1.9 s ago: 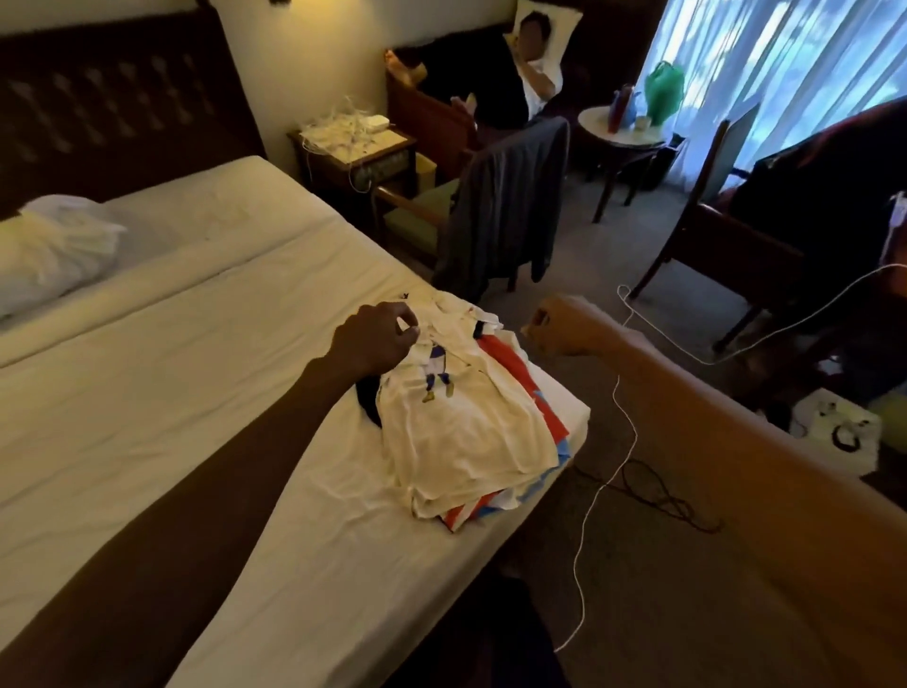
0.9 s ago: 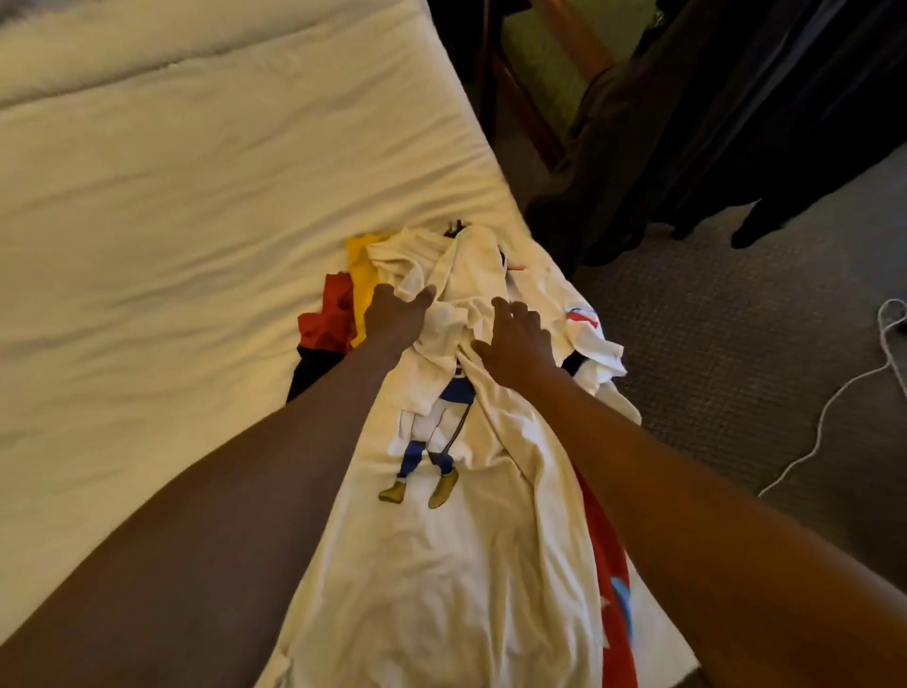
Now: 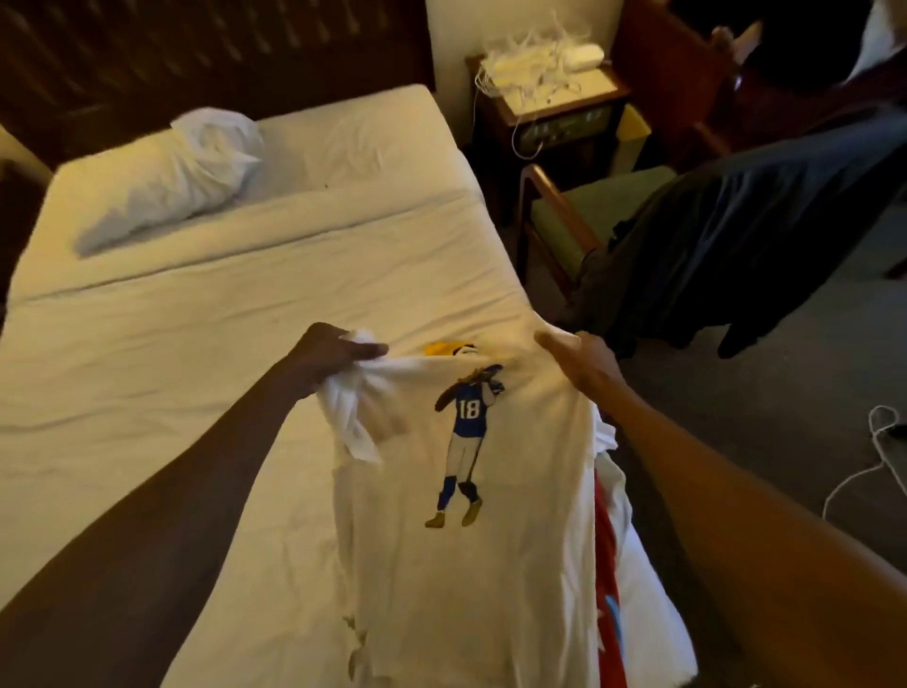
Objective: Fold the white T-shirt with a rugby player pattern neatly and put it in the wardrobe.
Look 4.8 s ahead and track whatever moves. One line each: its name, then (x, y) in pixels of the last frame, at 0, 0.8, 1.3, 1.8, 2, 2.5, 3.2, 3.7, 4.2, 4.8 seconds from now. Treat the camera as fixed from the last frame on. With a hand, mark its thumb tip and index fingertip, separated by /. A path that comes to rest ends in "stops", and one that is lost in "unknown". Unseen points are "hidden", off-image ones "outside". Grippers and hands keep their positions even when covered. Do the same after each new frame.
white T-shirt with rugby player print: (465, 514) (82, 549) outside outside outside outside outside outside outside outside
left hand: (387, 350)/(368, 358) outside outside unknown
right hand: (542, 333)/(560, 343) (204, 165)/(322, 206) unknown

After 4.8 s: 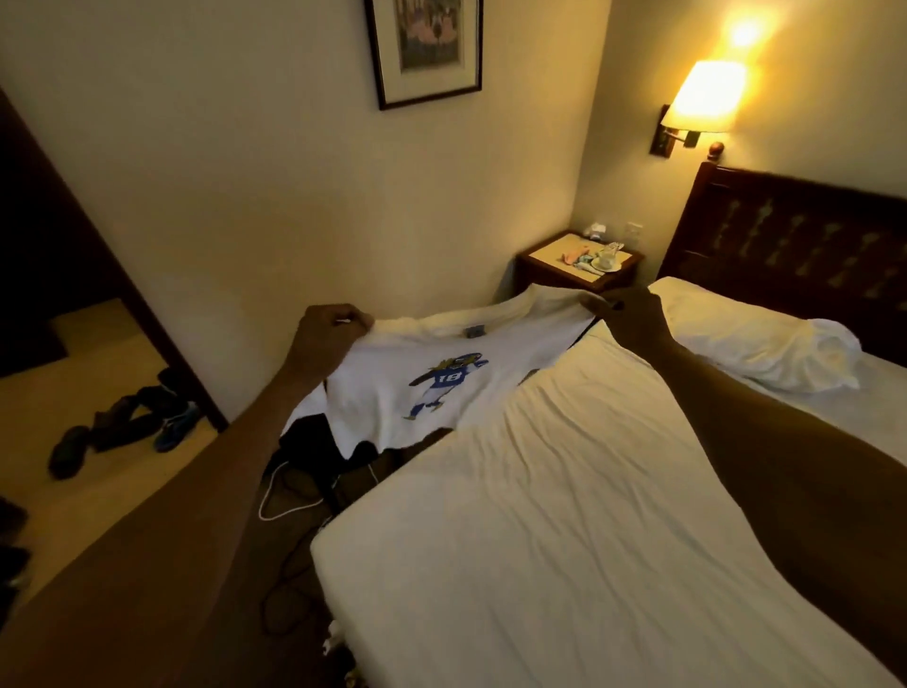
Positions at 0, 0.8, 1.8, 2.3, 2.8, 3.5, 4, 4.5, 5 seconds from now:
white T-shirt with rugby player print: (432, 390) (525, 574) (523, 592) (518, 597) (532, 597) (536, 614) (584, 653) (574, 653) (562, 645)
left hand: (370, 323)/(372, 336) outside outside/(451, 678) outside outside outside outside outside outside
right hand: (587, 296)/(597, 321) (652, 631)/(651, 624) outside outside outside outside outside outside outside

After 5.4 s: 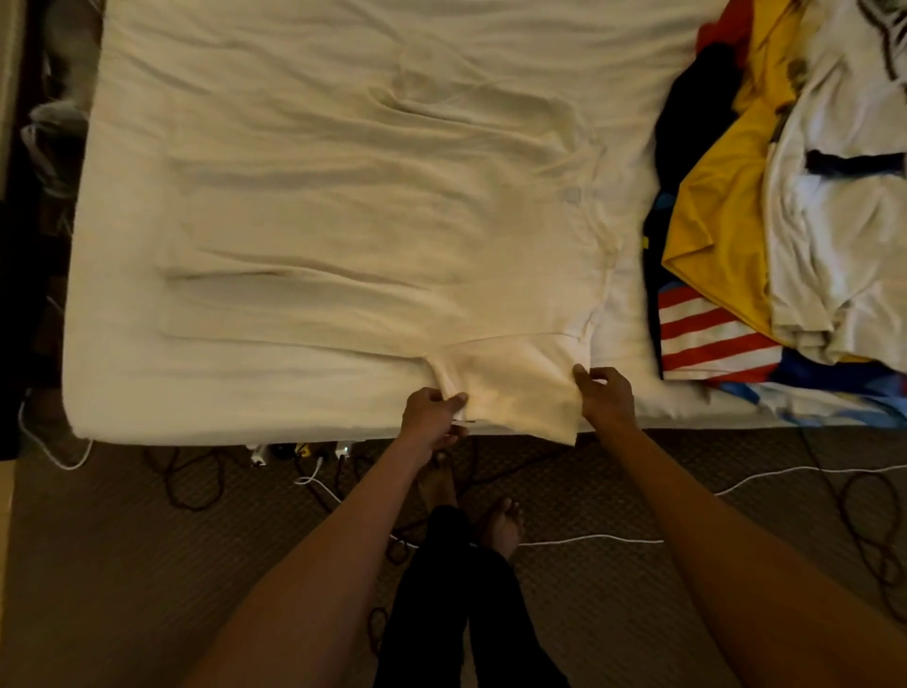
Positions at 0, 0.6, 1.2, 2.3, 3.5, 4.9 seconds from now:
white T-shirt with rugby player print: (385, 220) (366, 235) (334, 230) (362, 230) (373, 240) (347, 232)
left hand: (464, 392)/(451, 400) (256, 329)/(267, 360) (184, 369)/(186, 375) (402, 345)/(409, 364) (386, 365)/(389, 369) (199, 349)/(217, 359)
right hand: (579, 365)/(586, 375) (361, 333)/(366, 358) (331, 333)/(333, 354) (551, 378)/(607, 395) (548, 394)/(570, 403) (533, 390)/(542, 413)

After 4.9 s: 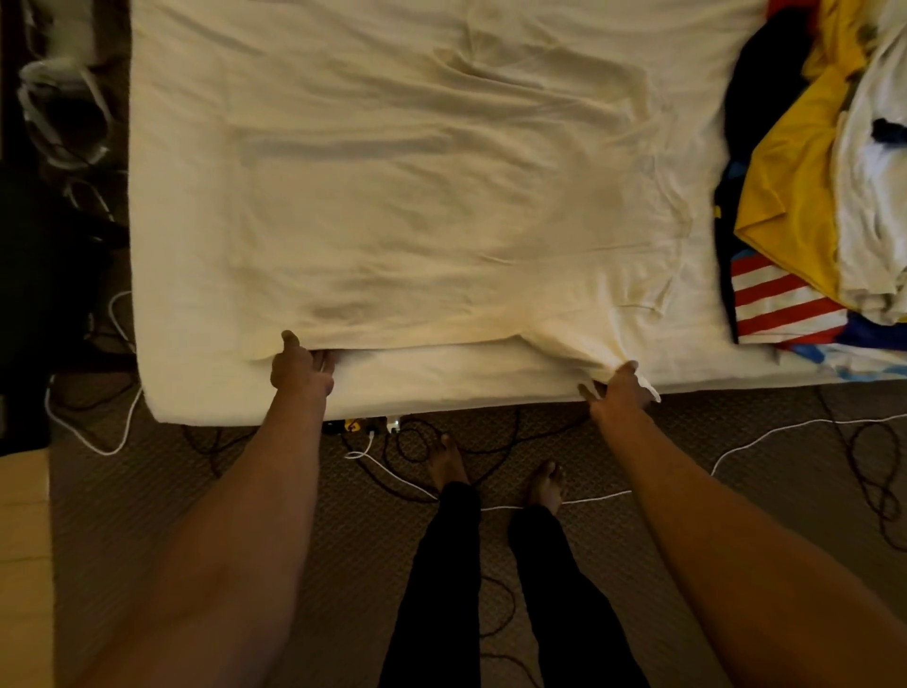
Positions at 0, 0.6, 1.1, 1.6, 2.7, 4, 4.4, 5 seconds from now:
white T-shirt with rugby player print: (446, 206) (446, 172) (446, 144) (455, 148) (466, 126) (459, 153) (447, 154) (437, 141)

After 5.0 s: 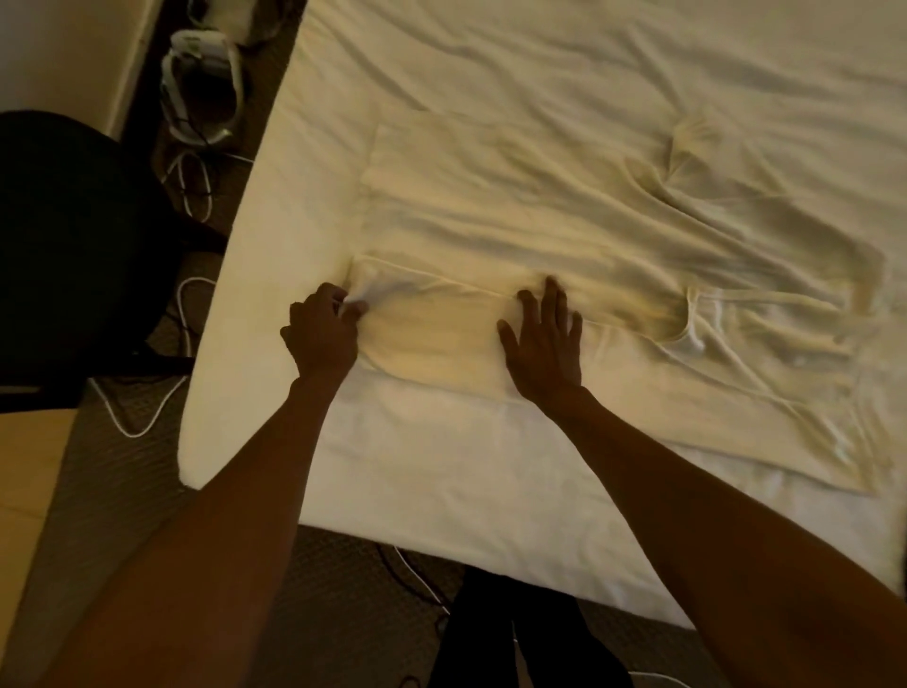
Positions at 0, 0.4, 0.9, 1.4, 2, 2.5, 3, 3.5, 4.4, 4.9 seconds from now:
white T-shirt with rugby player print: (602, 277) (599, 279) (602, 280) (623, 286) (642, 277) (687, 302) (658, 303) (652, 299) (615, 284) (611, 284)
left hand: (357, 302)/(341, 300) (485, 322)/(476, 282) (415, 301)/(392, 261) (729, 316)/(727, 291) (821, 326)/(826, 305) (840, 363)/(829, 358) (669, 429)/(675, 422) (708, 440)/(681, 427) (699, 317)/(693, 290) (701, 380)/(713, 330)
right hand: (505, 323)/(524, 298) (509, 325)/(525, 297) (515, 329)/(529, 297) (825, 358)/(832, 341) (835, 412)/(867, 397) (867, 461)/(874, 453) (863, 498)/(861, 494) (874, 506)/(885, 499) (799, 422)/(811, 410) (749, 426)/(794, 395)

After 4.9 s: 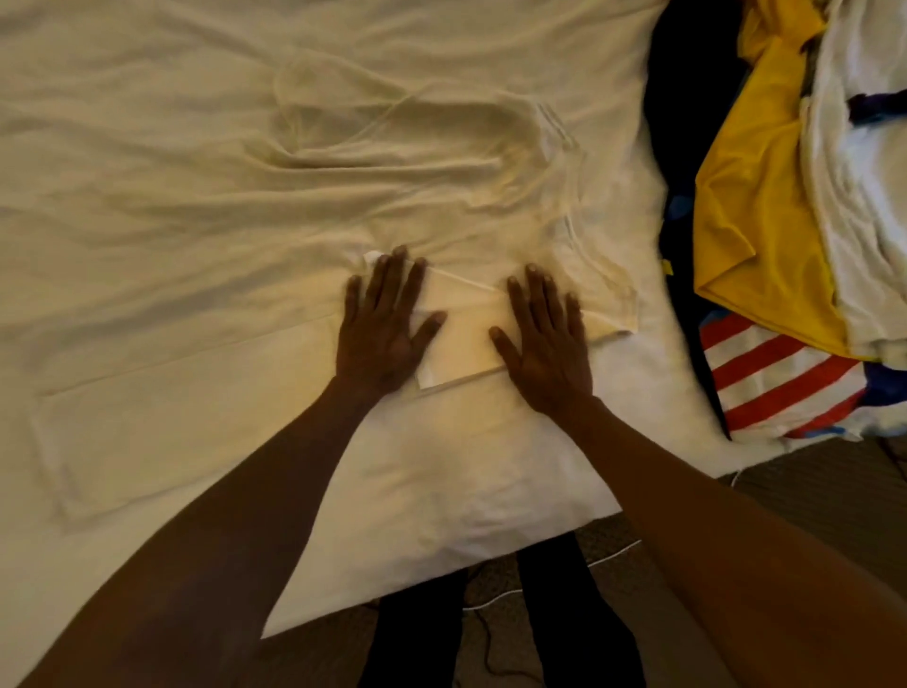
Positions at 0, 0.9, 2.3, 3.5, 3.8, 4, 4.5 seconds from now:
white T-shirt with rugby player print: (305, 277) (295, 288) (331, 245) (334, 237) stops
left hand: (435, 317)/(417, 265) (261, 87)/(249, 88) outside/(322, 12) outside (309, 8)/outside (326, 37)/(303, 15) (309, 14)/outside
right hand: (501, 332)/(520, 282) (386, 96)/(392, 68) (440, 83)/(471, 75) outside/(428, 31) outside outside outside

